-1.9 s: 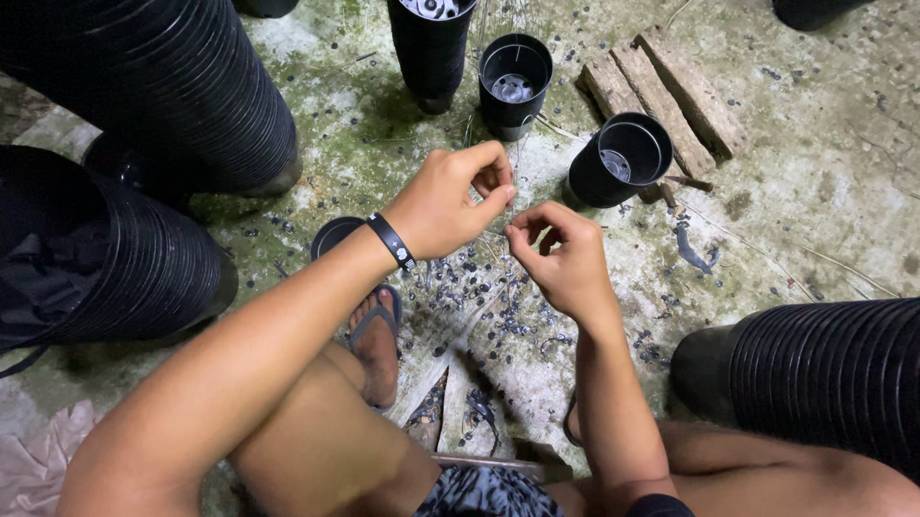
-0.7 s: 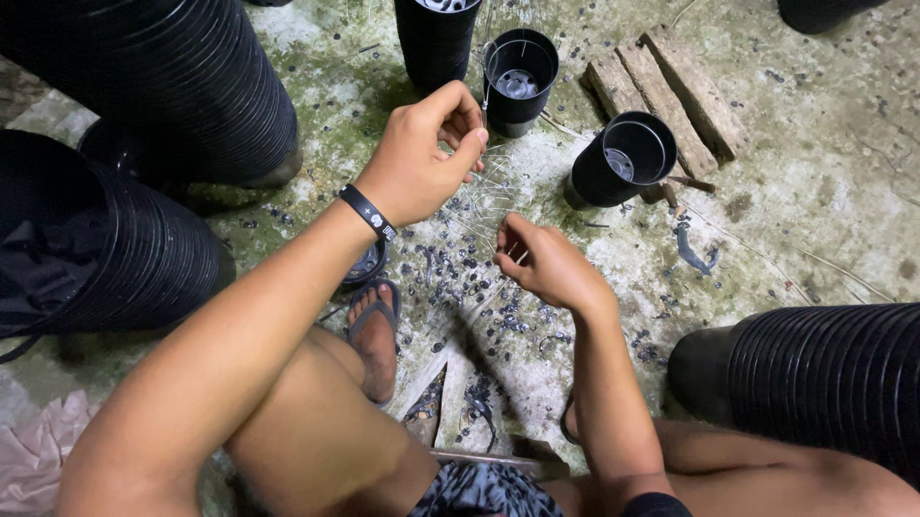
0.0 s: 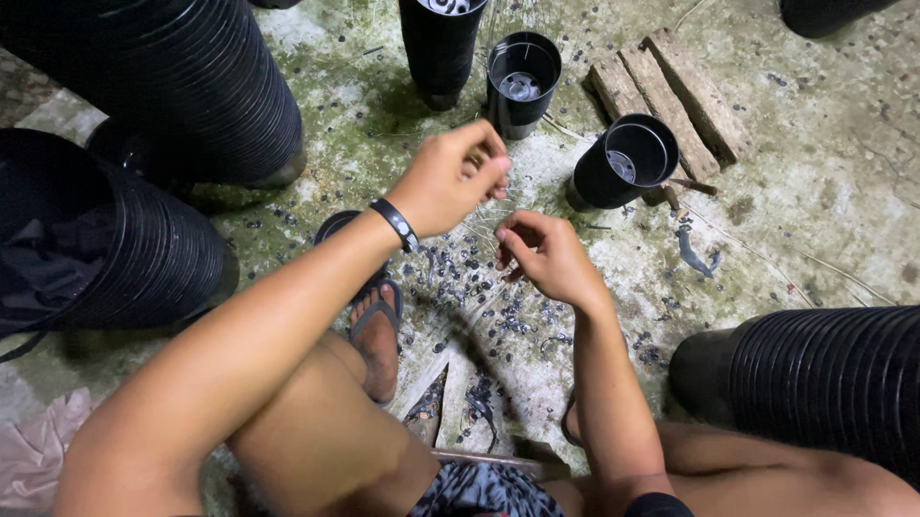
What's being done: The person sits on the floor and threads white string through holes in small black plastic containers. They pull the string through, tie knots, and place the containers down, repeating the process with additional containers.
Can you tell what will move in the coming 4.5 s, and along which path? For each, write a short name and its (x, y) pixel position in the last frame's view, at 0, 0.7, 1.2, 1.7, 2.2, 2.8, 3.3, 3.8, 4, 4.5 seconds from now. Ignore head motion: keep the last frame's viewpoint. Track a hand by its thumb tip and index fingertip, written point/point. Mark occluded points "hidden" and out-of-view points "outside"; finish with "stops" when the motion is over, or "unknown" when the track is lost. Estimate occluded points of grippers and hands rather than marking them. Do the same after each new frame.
thin white wire strands: (505, 165) (523, 162) (519, 164) (530, 198) (528, 168) (526, 160) (558, 212) (561, 214) (556, 214) (538, 206)
left hand: (508, 161)/(499, 163) (507, 163)/(507, 166) (497, 185)/(504, 176) (512, 211)/(516, 205) (531, 181)/(524, 175) (528, 163)/(520, 161) (552, 211)/(551, 205) (554, 213)/(561, 200) (551, 210)/(565, 195) (543, 199)/(545, 188)
right hand: (498, 235)/(499, 244) (518, 222)/(515, 232) (518, 237)/(512, 235) (536, 221)/(528, 222) (517, 231)/(513, 234) (514, 239)/(511, 248) (559, 229)/(564, 211) (567, 230)/(577, 218) (560, 226)/(564, 217) (530, 234)/(544, 219)

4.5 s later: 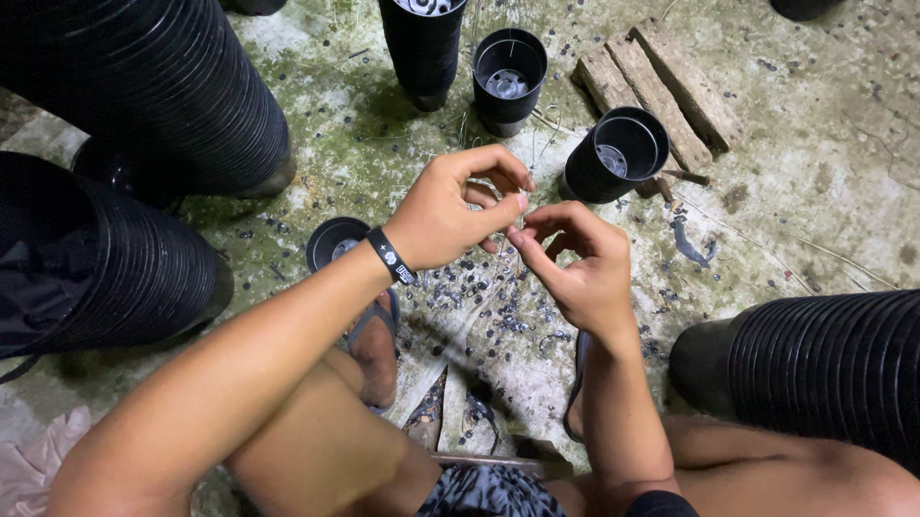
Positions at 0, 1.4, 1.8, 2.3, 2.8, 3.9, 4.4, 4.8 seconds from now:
thin white wire strands: (520, 208) (512, 194) (521, 209) (526, 213) (514, 214) (390, 101) (377, 94) (362, 87)
left hand: (523, 200)/(526, 189) (515, 183)/(510, 177) (523, 201)/(519, 197) (522, 209)/(521, 201) (516, 207)/(513, 206) (373, 73)/(373, 76) (357, 66)/(357, 71) (348, 61)/(346, 72)
right hand: (514, 236)/(527, 221) (515, 233)/(521, 232) (516, 228)/(515, 210) (516, 231)/(510, 226) (515, 229)/(508, 227) (535, 228)/(509, 244) (526, 224)/(519, 242) (508, 225)/(518, 237)

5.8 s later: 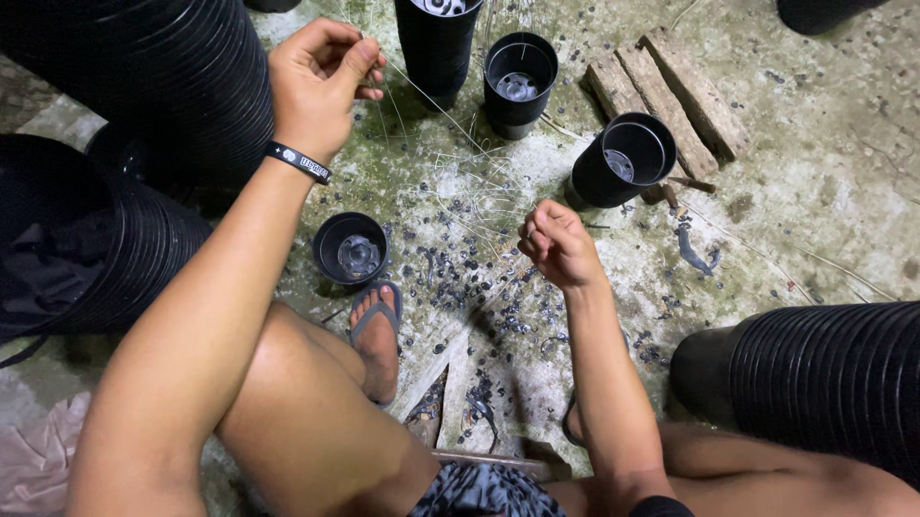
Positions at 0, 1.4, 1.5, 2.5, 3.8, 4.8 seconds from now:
thin white wire strands: (391, 72) (528, 192) (530, 193) (549, 203) (558, 216) (549, 217)
left hand: (371, 45)/(370, 49) (523, 203)/(524, 193) (524, 202)/(528, 188) (521, 226)/(523, 230) (542, 255)/(530, 254) (532, 240)/(526, 251)
right hand: (540, 215)/(540, 228) (529, 215)/(530, 198) (531, 215)/(533, 195) (567, 195)/(565, 188) (570, 211)/(569, 205) (571, 209)/(568, 209)

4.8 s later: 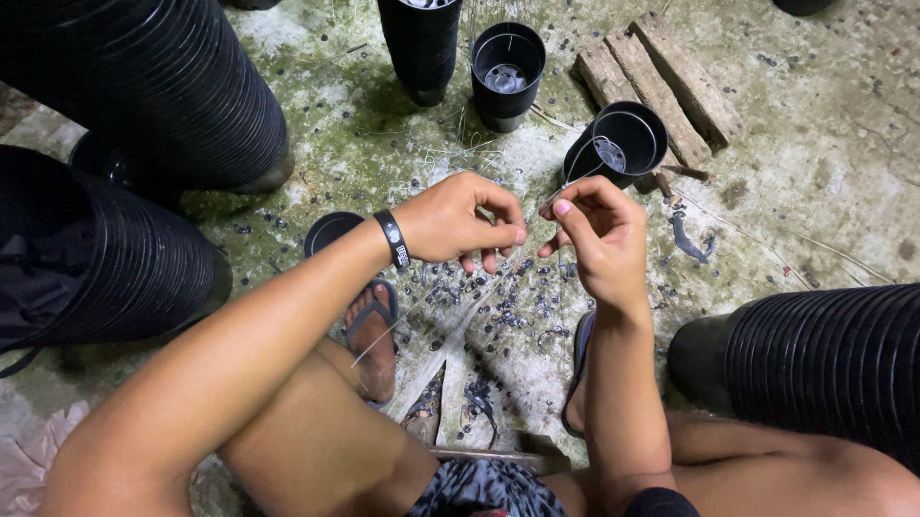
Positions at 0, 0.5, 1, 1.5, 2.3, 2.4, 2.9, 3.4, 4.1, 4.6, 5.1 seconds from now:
thin white wire strands: (539, 211) (541, 214) (602, 180) (612, 180) (610, 176) (610, 175) (601, 172) (610, 169) (635, 163) (628, 154) (610, 148)
small black plastic pot: (332, 233) (332, 233) (332, 233) (332, 233) (332, 233) (332, 233) (332, 233) (332, 233) (332, 233) (358, 237) (355, 238)
left hand: (522, 235)/(517, 245) (523, 239)/(517, 247) (482, 253)/(483, 247) (463, 238)/(452, 242) (435, 227)/(437, 237) (428, 208)/(427, 216) (411, 160)/(404, 163) (429, 200)/(428, 207) (445, 188)/(427, 180) (383, 262)/(375, 251) (380, 266)/(383, 267)
right hand: (560, 202)/(558, 202) (562, 194)/(555, 201) (644, 162)/(634, 169) (661, 160)/(650, 167) (659, 159)/(648, 168) (653, 160)/(643, 168) (632, 169)/(622, 178) (658, 164)/(647, 173) (690, 164)/(679, 172) (676, 147)/(671, 158) (656, 140)/(652, 149)

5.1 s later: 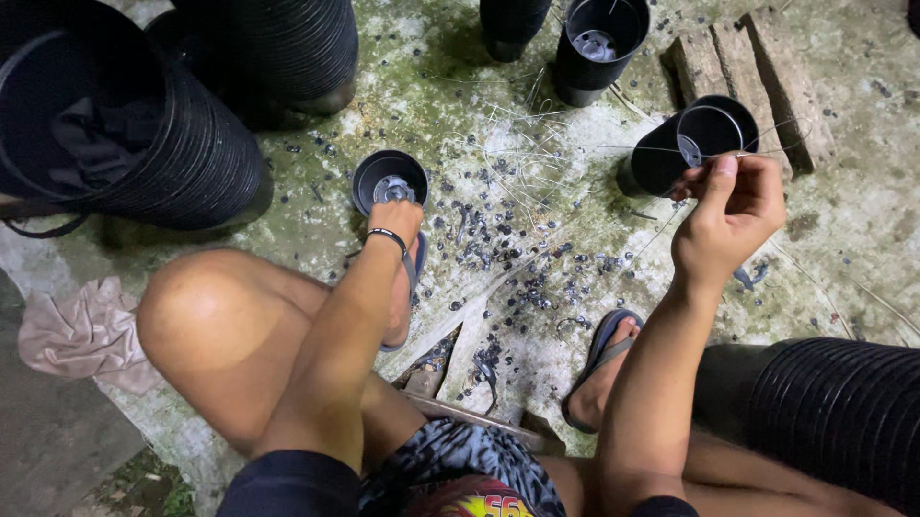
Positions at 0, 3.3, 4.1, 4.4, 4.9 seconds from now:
thin white wire strands: (676, 152) (836, 102) (755, 137) (680, 191) (641, 146)
small black plastic pot: (390, 184) (551, 280) stops
left hand: (407, 218)/(410, 221) (422, 72)/outside (439, 161)/(457, 150) (428, 150)/(444, 134) (424, 148)/(436, 135)
right hand: (729, 156)/(722, 165) outside outside/(912, 47) (737, 260)/(721, 216) (705, 253)/(698, 257)

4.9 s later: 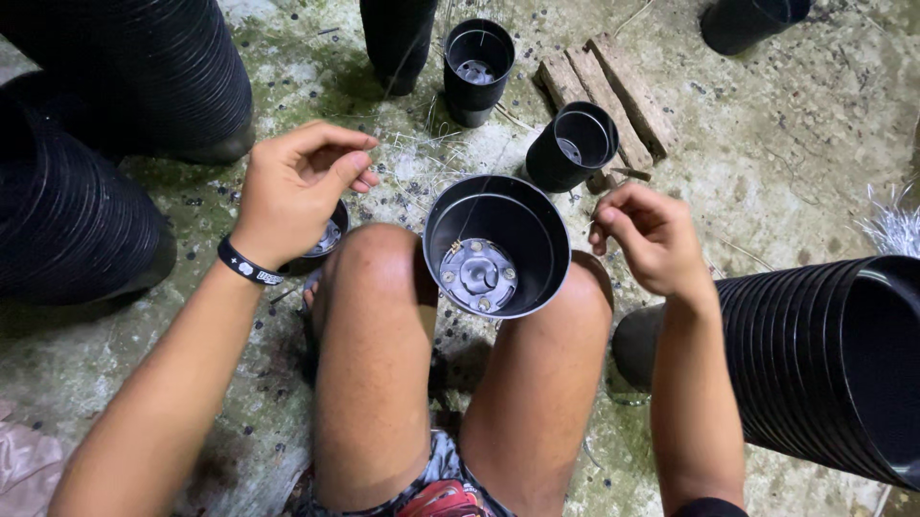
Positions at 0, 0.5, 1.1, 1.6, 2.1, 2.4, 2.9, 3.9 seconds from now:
thin white wire strands: (539, 136) (530, 103) (530, 72) (531, 80) (531, 81) (536, 85) (522, 91) (530, 109)
small black plastic pot: (496, 247) (481, 239) (482, 229) (481, 232) (477, 230) (479, 230) (473, 224) (480, 232)
left hand: (362, 157)/(371, 145) (374, 155)/(378, 144) (383, 152)/(389, 141) (379, 147)/(384, 136) (379, 148)/(385, 138) (382, 147)/(388, 138) (384, 149)/(390, 140) (368, 163)/(372, 150)
right hand: (606, 211)/(602, 216) (592, 246)/(589, 241) (569, 213)/(572, 211) (563, 218)/(566, 218) (564, 211)/(565, 210) (564, 215)/(565, 213) (550, 211)/(555, 209) (560, 202)/(554, 177)

